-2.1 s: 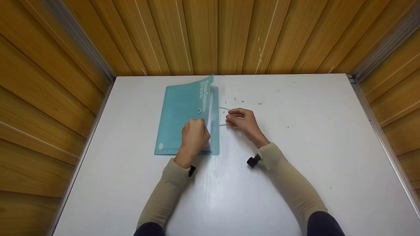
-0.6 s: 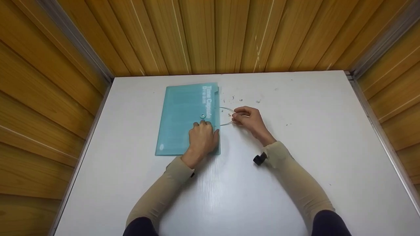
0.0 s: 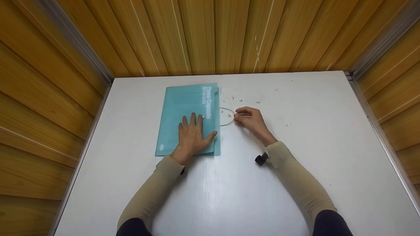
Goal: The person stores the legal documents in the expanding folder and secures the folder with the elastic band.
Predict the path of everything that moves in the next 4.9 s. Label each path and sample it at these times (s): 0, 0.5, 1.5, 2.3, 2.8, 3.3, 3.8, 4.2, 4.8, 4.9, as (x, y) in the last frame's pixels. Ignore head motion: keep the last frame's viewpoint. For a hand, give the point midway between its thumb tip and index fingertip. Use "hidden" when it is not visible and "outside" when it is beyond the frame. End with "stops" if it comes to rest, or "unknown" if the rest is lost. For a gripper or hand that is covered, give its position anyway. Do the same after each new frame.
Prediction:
teal elastic cord loop: (233, 116) (233, 116) (233, 116) (229, 116) (222, 115) (217, 115) (213, 116) (211, 115) (208, 116) (207, 116)
right hand: (239, 116) (240, 116) (239, 118) (235, 119) (227, 114) (220, 113) (216, 115) (214, 115) (211, 116) (210, 116)

